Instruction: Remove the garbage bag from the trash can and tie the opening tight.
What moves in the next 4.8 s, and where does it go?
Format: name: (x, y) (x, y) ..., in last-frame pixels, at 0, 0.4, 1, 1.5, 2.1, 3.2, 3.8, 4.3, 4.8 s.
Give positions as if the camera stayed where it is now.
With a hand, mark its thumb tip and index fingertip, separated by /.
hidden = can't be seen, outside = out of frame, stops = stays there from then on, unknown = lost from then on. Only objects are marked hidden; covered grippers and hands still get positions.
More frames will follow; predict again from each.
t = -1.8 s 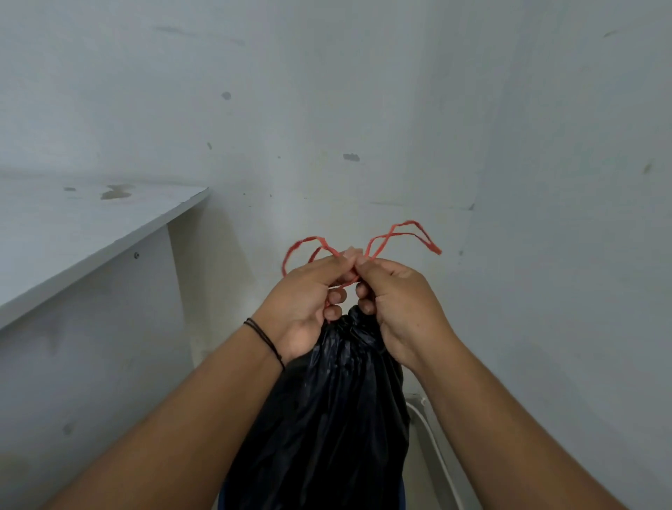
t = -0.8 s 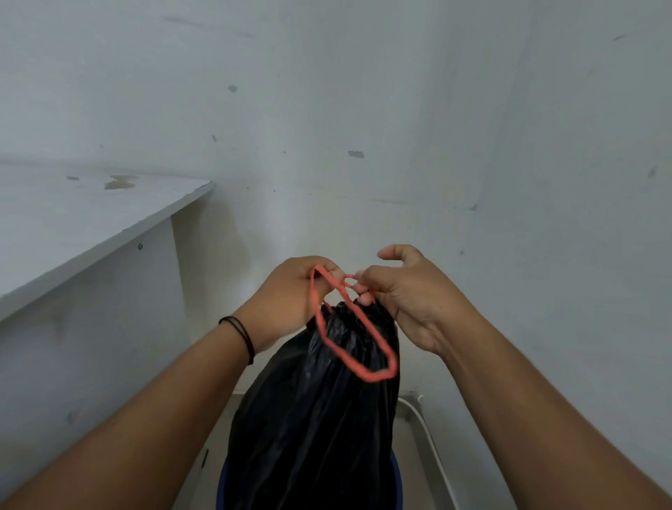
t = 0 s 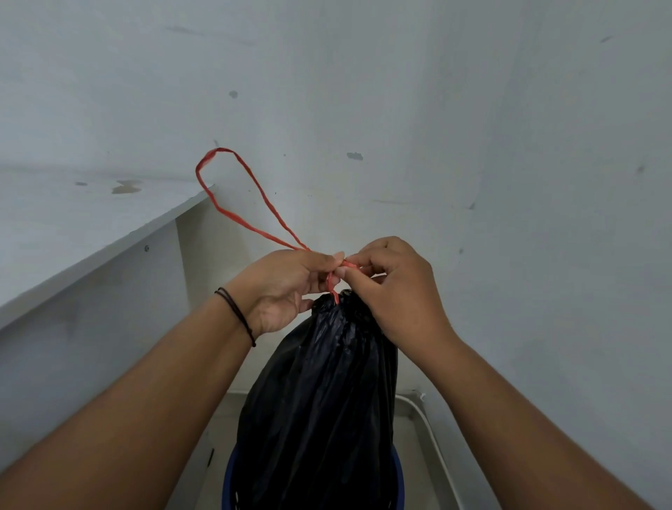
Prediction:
full black garbage bag with red drawstring: (320, 415) (324, 418) (318, 410) (323, 406) (325, 407) (332, 407) (329, 410) (318, 411) (314, 415)
left hand: (347, 261)/(349, 267) (354, 253)/(356, 266) (346, 246)/(351, 263) (308, 256)/(315, 272) (301, 262)/(311, 273) (353, 281)/(369, 267) (362, 262)/(371, 280) (345, 268)/(354, 271) (344, 289)/(350, 292)
right hand: (339, 264)/(337, 266) (353, 258)/(360, 275) (402, 239)/(412, 267) (404, 307)/(420, 285) (389, 324)/(392, 337) (358, 287)/(353, 281) (356, 268)/(352, 280) (352, 270)/(353, 278) (346, 275)/(352, 286)

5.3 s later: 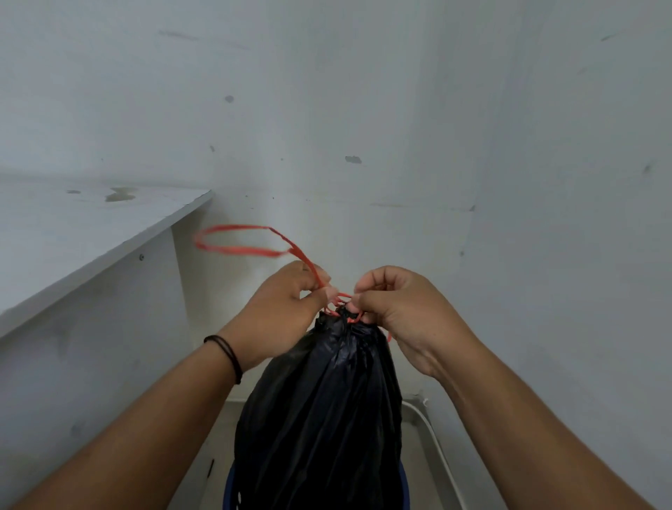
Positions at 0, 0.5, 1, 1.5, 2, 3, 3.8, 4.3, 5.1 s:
full black garbage bag with red drawstring: (320, 426) (323, 427) (320, 423) (329, 431) (327, 451) (327, 454) (320, 471) (317, 475) (330, 478)
left hand: (333, 286)/(333, 299) (337, 288)/(341, 291) (339, 273)/(343, 288) (326, 272)/(322, 297) (341, 361)/(374, 341) (365, 378)/(371, 373) (334, 384)/(345, 376) (345, 393)/(346, 377) (353, 408)/(353, 405)
right hand: (352, 305)/(356, 289) (338, 300)/(331, 296) (364, 286)/(374, 303) (389, 346)/(400, 360) (368, 323)/(351, 304) (385, 327)/(393, 329) (353, 406)/(357, 370) (355, 411)/(344, 384) (388, 407)/(383, 405)

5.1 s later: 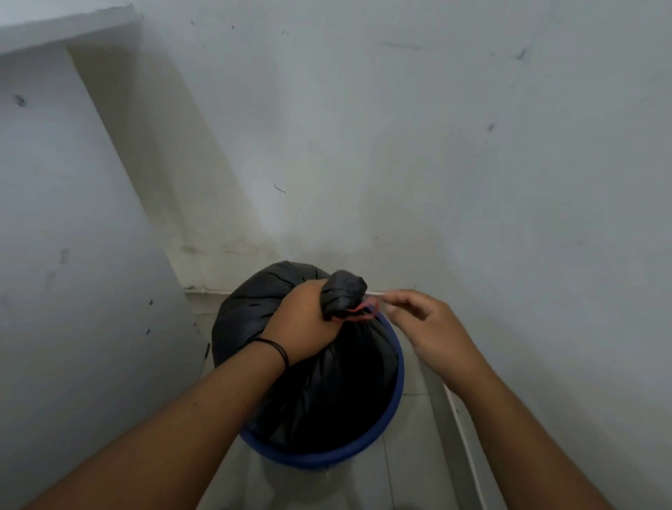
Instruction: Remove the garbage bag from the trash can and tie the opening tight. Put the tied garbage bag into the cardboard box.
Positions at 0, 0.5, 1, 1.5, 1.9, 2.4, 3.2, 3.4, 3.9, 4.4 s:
full black garbage bag with red drawstring: (315, 373) (310, 356) (321, 332) (330, 245) (306, 290) (278, 508) hidden hidden hidden hidden
left hand: (343, 306)/(343, 302) (332, 278)/(339, 269) (340, 237)/(341, 230) (342, 45)/(340, 39) outside outside unknown
right hand: (383, 306)/(378, 304) (374, 387)/(367, 384) (390, 390)/(381, 387) (396, 387)/(389, 390) (467, 288)/(469, 266) (536, 261)/(521, 243) unknown

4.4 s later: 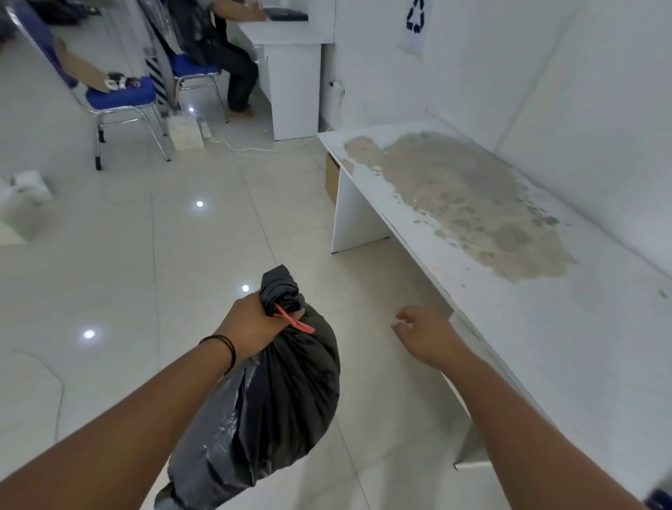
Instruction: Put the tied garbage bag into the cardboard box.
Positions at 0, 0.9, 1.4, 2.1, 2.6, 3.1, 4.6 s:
full black garbage bag with red drawstring: (271, 400) (250, 150) (238, 96) (288, 69) (317, 58) (341, 73) (351, 161)
left hand: (304, 309)/(290, 312) (246, 128)/(241, 126) (248, 81)/(244, 81) (295, 61)/(297, 55) (330, 49)/(335, 50) (356, 59)/(358, 59) (365, 150)/(368, 146)
right hand: (393, 321)/(396, 314) (311, 136)/(313, 140) (302, 92)/(301, 99) (340, 83)/(344, 88) (353, 77)/(357, 83) (366, 94)/(369, 100) (361, 178)/(371, 179)

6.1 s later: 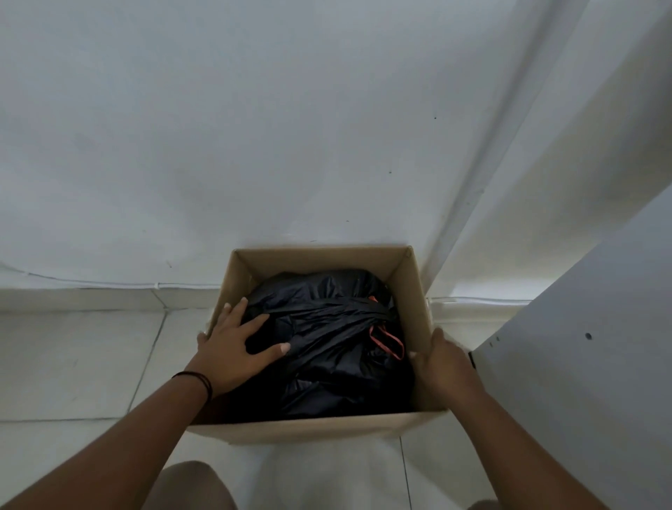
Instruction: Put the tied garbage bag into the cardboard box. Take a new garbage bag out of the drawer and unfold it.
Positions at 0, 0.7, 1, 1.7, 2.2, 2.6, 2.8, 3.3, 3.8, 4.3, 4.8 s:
left hand: (287, 347)/(268, 312) (176, 15)/(185, 2) unknown
right hand: (415, 350)/(435, 332) outside unknown

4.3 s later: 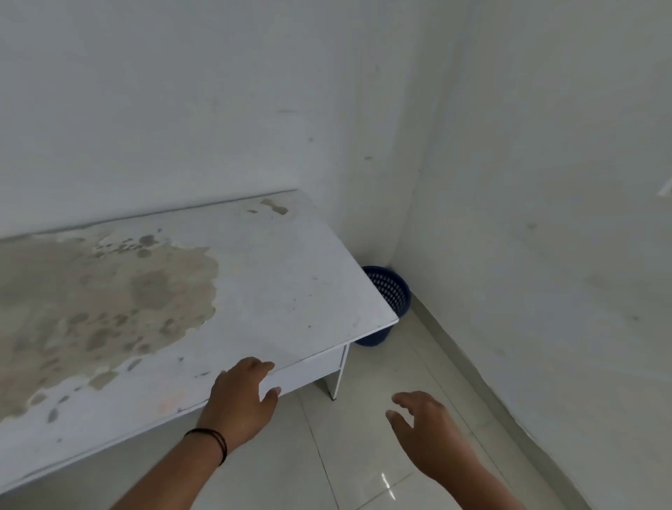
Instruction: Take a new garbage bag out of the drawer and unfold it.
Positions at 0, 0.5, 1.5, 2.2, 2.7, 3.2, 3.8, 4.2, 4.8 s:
white desk drawer: (299, 371) (299, 371) (299, 371) (281, 327) (305, 345) (318, 382) (317, 394) stops
left hand: (278, 382)/(274, 359) (271, 391)/(260, 362) (261, 393)/(257, 366) (258, 399)/(261, 370) (286, 400)/(265, 369) (301, 434)/(293, 417) (306, 443)/(300, 431) (332, 378)/(317, 392) (354, 375)/(345, 366)
right hand: (386, 407)/(387, 390) (354, 379)/(349, 372) (304, 364)/(303, 352) (294, 340)/(306, 354) (310, 379)/(322, 393) (322, 421)/(339, 434) (367, 404)/(373, 373) (368, 406)/(374, 378) (368, 407)/(376, 382)

